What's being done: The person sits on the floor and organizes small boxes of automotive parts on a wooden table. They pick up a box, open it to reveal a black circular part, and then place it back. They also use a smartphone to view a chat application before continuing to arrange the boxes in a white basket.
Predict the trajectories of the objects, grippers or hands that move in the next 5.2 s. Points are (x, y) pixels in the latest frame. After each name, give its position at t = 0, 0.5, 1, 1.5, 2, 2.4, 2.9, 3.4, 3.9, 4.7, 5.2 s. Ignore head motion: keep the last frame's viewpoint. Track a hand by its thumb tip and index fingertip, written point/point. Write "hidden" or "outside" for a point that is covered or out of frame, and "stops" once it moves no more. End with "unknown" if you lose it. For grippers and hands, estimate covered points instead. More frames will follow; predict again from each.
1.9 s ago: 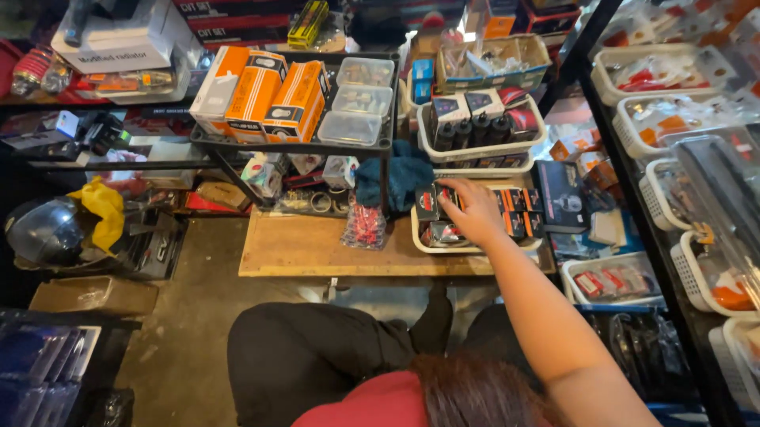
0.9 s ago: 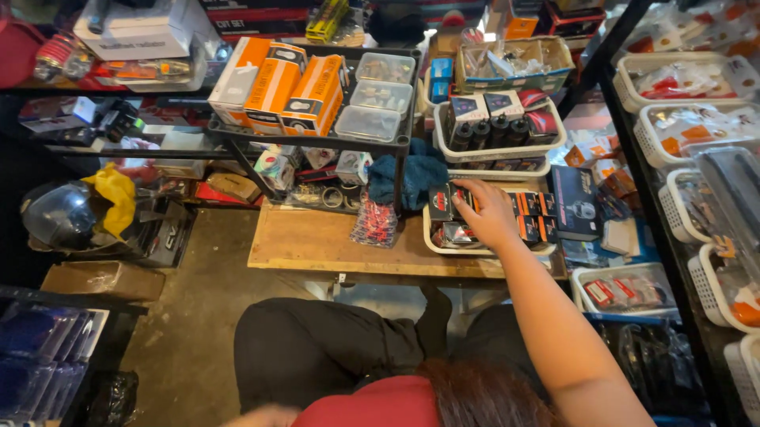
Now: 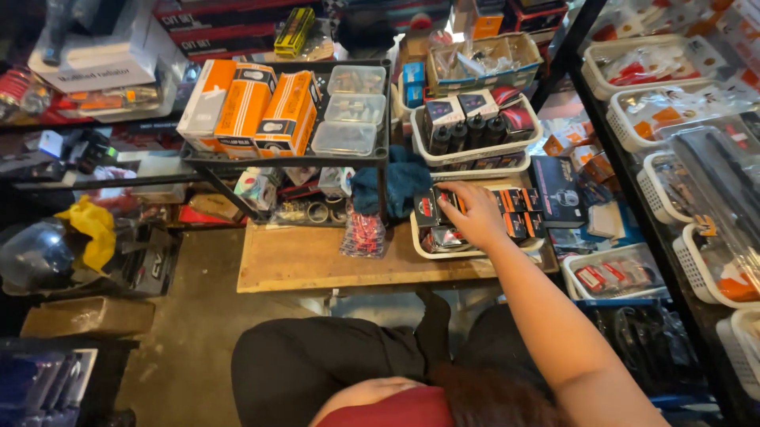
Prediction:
left hand: (403, 398)/(416, 400) (384, 357)/(394, 365) (381, 357)/(391, 365) (381, 357)/(392, 363) (381, 356)/(391, 362) (379, 358)/(391, 364) (381, 359)/(392, 364) (379, 356)/(387, 354) (383, 370)/(386, 367) (384, 370)/(384, 374) (387, 374)/(382, 377)

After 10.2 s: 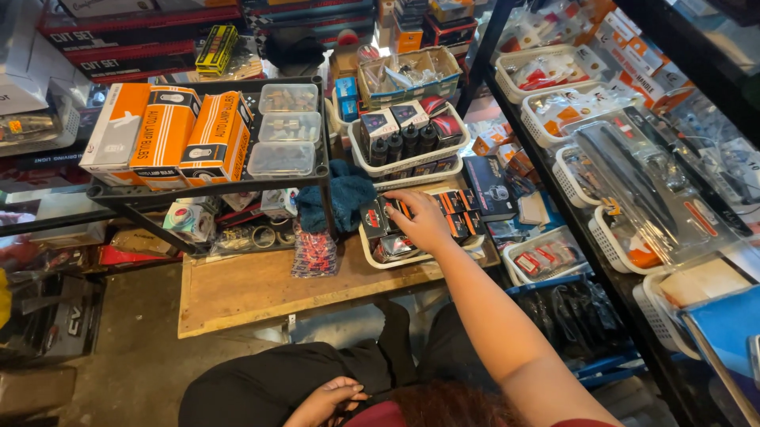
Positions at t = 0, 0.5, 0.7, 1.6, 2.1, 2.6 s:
left hand: (353, 388)/(358, 389) (353, 389)/(358, 389) (353, 389)/(357, 389) (354, 386)/(358, 388) (355, 389)/(350, 395) (296, 162)/(302, 149)

